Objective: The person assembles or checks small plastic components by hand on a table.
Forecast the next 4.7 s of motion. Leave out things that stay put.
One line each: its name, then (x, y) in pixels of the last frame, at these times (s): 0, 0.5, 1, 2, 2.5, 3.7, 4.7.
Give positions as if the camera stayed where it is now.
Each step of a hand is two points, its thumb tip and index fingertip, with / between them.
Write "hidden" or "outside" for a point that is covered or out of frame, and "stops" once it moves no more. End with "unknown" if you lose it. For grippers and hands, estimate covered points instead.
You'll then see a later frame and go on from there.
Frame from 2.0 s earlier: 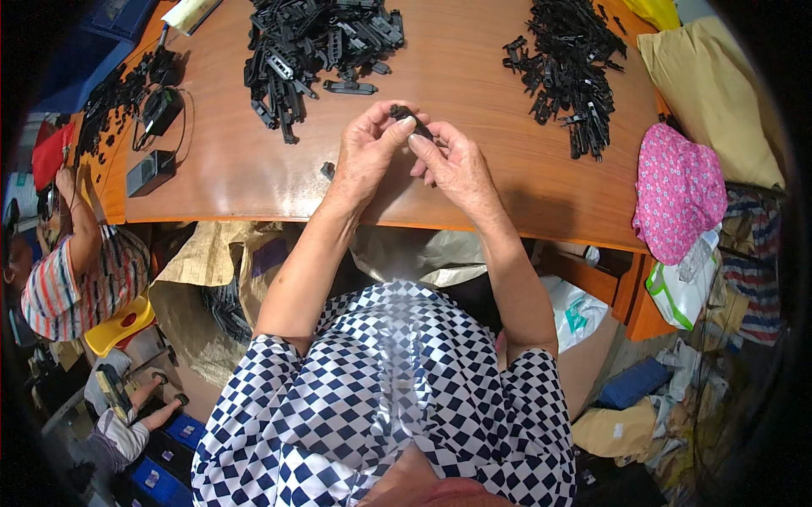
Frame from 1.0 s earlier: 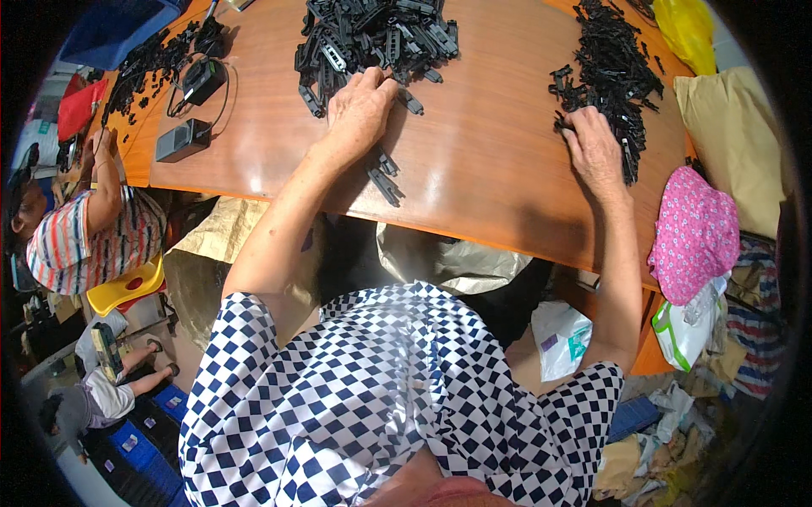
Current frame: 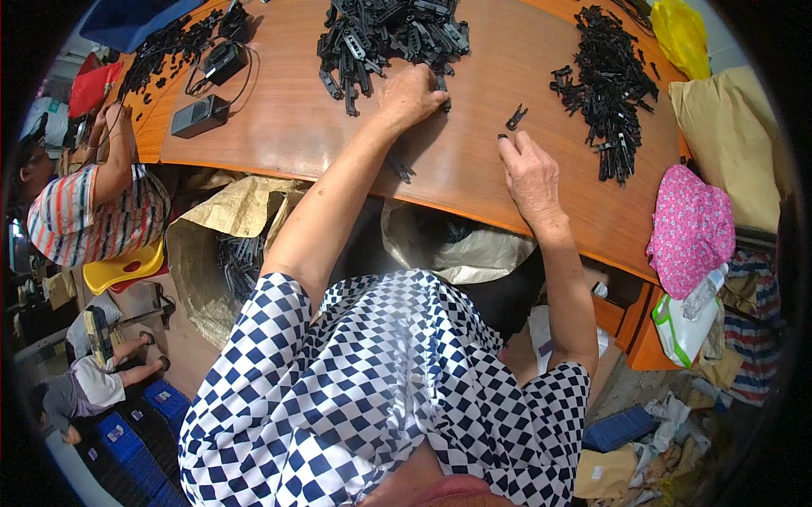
black plastic housing: (400, 169) (400, 169) (400, 169) (400, 169) (394, 166) (452, 217) hidden
black plastic housing: (394, 125) (394, 125) (394, 125) (394, 125) (389, 138) (468, 197) hidden
black plastic housing: (441, 91) (458, 86) (485, 118) (480, 135) (447, 234) hidden hidden
black forked plastic clip: (502, 137) (516, 145) (497, 133) (481, 144) (451, 234) hidden hidden
black forked plastic clip: (516, 117) (516, 117) (516, 117) (516, 117) (516, 117) (480, 159) (477, 157)
left hand: (451, 98)/(427, 83) (449, 95)/(435, 87) (482, 120)/(490, 117) (477, 137)/(487, 131) (394, 139)/(389, 111) (457, 178)/(460, 167) (472, 165)/(477, 148)
right hand: (511, 151)/(508, 148) (511, 149)/(515, 144) (495, 135)/(500, 130) (472, 156)/(472, 154) (459, 249)/(470, 235) (492, 168)/(493, 157) (477, 174)/(480, 167)

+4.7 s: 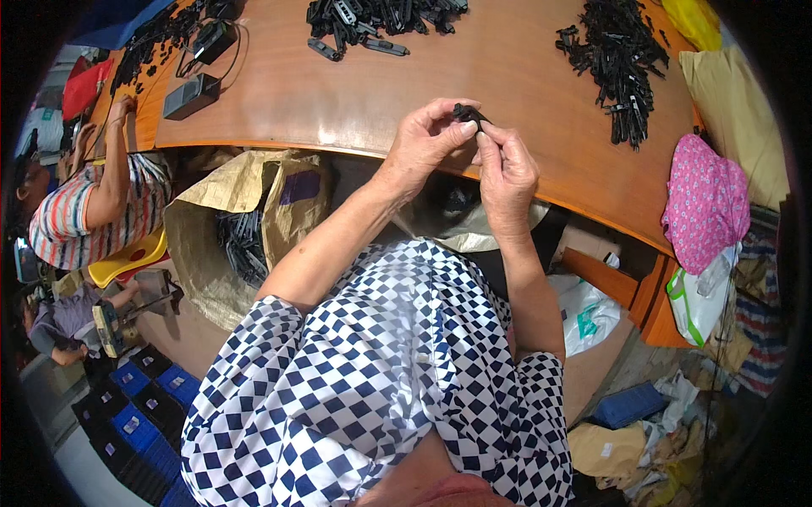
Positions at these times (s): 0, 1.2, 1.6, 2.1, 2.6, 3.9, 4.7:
black plastic housing: (467, 115) (382, 101) stops
black plastic housing: (386, 47) (386, 47) (383, 67) (428, 82) (447, 91) (467, 103) (445, 120)
black forked plastic clip: hidden (582, 35) (570, 39) (447, 83) (458, 92) (475, 100) hidden
black plastic housing: (325, 49) (325, 49) (325, 49) (325, 49) (325, 49) (325, 49) (314, 81)
left hand: (472, 128)/(476, 110) (403, 108)/(398, 93) (369, 76)/(367, 62) (418, 91)/(425, 75) (460, 113)/(465, 80) (467, 94)/(475, 86) (295, 80)/(300, 65)
right hand: (478, 137)/(481, 130) (574, 54)/(588, 57) (571, 51)/(579, 49) (462, 96)/(456, 86) (467, 109)/(467, 98) (466, 121)/(470, 118) (585, 47)/(582, 32)

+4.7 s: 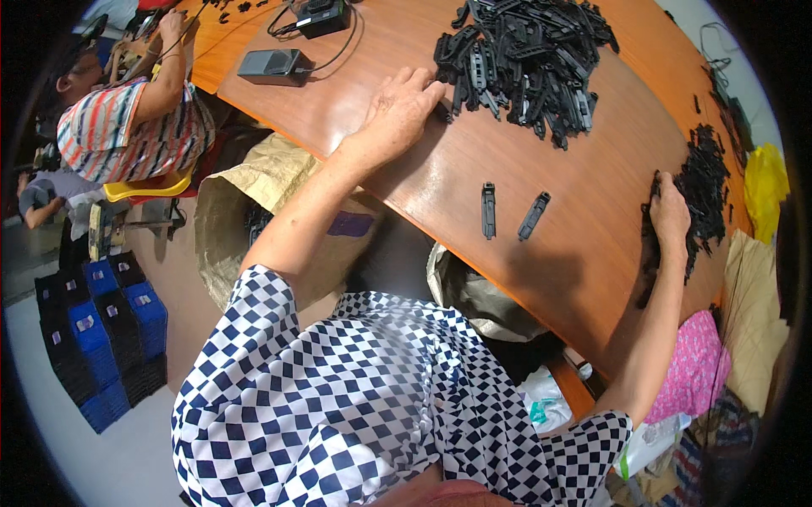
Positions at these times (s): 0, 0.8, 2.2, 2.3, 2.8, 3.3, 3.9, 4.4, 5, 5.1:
black plastic housing: (441, 109) (566, 200) (555, 210) (555, 210) (554, 233) stops
black plastic housing: hidden hidden hidden hidden hidden (550, 124) (570, 180) (566, 205) stops
black forked plastic clip: hidden (635, 164) (635, 164) (635, 164) (635, 164) (618, 160) (570, 189) (568, 209) (569, 215) (572, 218)
left hand: (427, 99)/(438, 88) (563, 188)/(564, 191) (560, 215)/(566, 205) (561, 214)/(566, 206) (568, 133)/(559, 103) (545, 134)/(547, 91) (563, 201)/(576, 162) (561, 212)/(572, 187) (575, 216)/(581, 204) (576, 217)/(583, 206)
right hand: (657, 192)/(661, 179) (583, 231)/(588, 230) (550, 227)/(550, 216) (546, 226)/(546, 222) (598, 210)/(608, 207) (617, 166)/(623, 154) (574, 200)/(573, 186) (572, 220)/(572, 210) (561, 231)/(558, 214) (562, 233)/(560, 216)

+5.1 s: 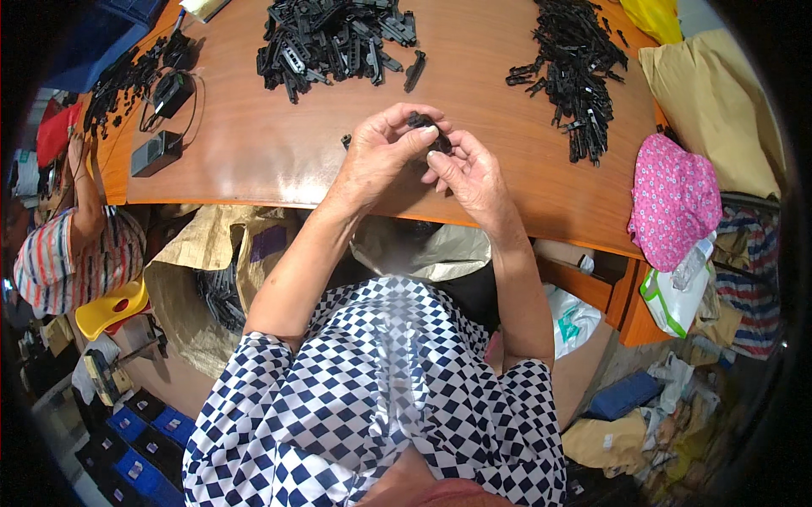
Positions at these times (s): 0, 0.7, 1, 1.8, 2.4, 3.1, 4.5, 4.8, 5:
black forked plastic clip: (433, 136) (451, 125) (455, 115) hidden hidden hidden hidden hidden hidden
black plastic housing: (415, 71) (415, 71) (415, 71) (424, 84) (399, 117) hidden (399, 155) (422, 195) (418, 195)
black forked plastic clip: hidden (519, 73) (519, 73) (511, 76) (416, 115) hidden (403, 159) (427, 198) (420, 191)
left hand: (431, 132)/(438, 116) (447, 123)/(452, 112) (451, 111)/(456, 104) (414, 75)/(426, 72) (405, 91)/(418, 96) (389, 153)/(389, 128) (416, 157)/(424, 148) (421, 195)/(429, 188) (416, 209)/(416, 191)
right hand: (431, 156)/(428, 140) (441, 149)/(446, 143) (443, 144)/(452, 139) (523, 81)/(522, 75) (437, 125)/(427, 107) (397, 150)/(393, 140) (413, 168)/(417, 155) (423, 209)/(431, 200) (486, 183)/(496, 168)

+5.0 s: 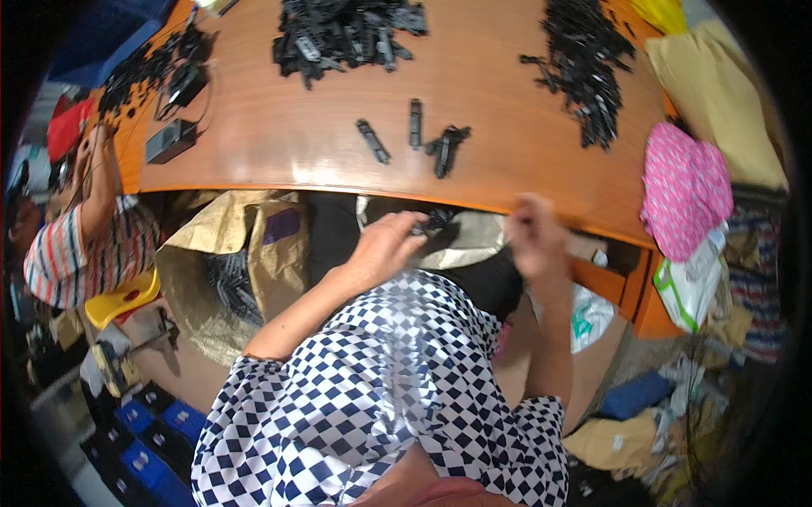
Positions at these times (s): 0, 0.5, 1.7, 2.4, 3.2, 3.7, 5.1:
black plastic housing: hidden (398, 46) (481, 125) (472, 130) (480, 164) hidden hidden
black plastic housing: hidden hidden hidden hidden hidden (414, 21) (491, 116)
black forked plastic clip: hidden hidden (582, 118) (582, 118) (582, 118) (586, 118) (509, 130)
left hand: (425, 241)/(427, 219) (384, 64)/(402, 49) (481, 123)/(484, 107) (479, 128)/(479, 122) (480, 168)/(492, 159) (396, 20)/(409, 12) (497, 136)/(507, 112)
right hand: (511, 219)/(524, 201) (594, 127)/(604, 128) (497, 145)/(503, 144) (486, 156)/(490, 148) (478, 192)/(483, 191) (579, 131)/(588, 129) (497, 128)/(497, 122)

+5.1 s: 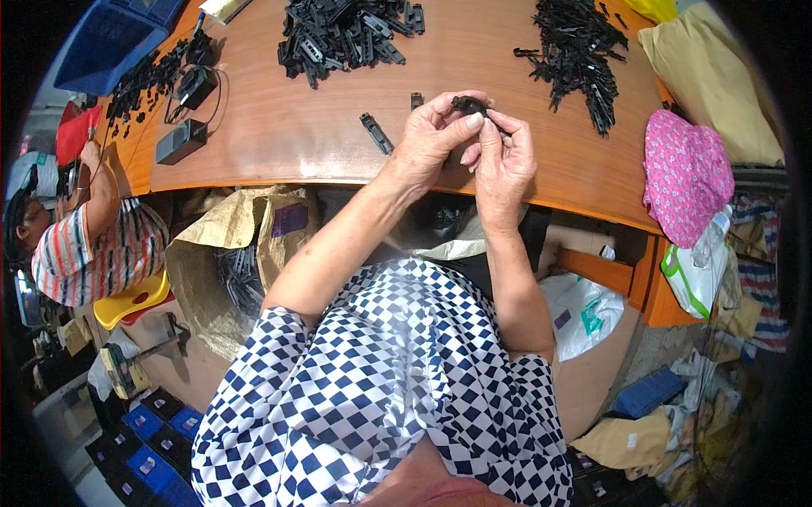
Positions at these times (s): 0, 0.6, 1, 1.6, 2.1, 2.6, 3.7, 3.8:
black plastic housing: (471, 108) (441, 129) (457, 116) (470, 89) stops
black forked plastic clip: (492, 123) (452, 141) (461, 132) hidden hidden hidden hidden hidden
black plastic housing: hidden hidden hidden (353, 38) (397, 71) (413, 89) (418, 120) (425, 126)
black forked plastic clip: hidden hidden hidden (517, 64) (414, 79) (422, 92) (422, 124) (430, 129)
left hand: (481, 129)/(491, 107) (458, 145)/(464, 133) (399, 100)/(407, 81) (356, 39)/(353, 30) (379, 55)/(391, 59) (404, 72)/(409, 73) (416, 118)/(421, 104) (412, 115)/(420, 103)
right hand: (482, 123)/(481, 117) (454, 159)/(459, 151) (477, 153)/(489, 147) (521, 67)/(522, 57) (418, 88)/(410, 73) (424, 101)/(423, 89) (419, 142)/(426, 134) (433, 143)/(442, 134)

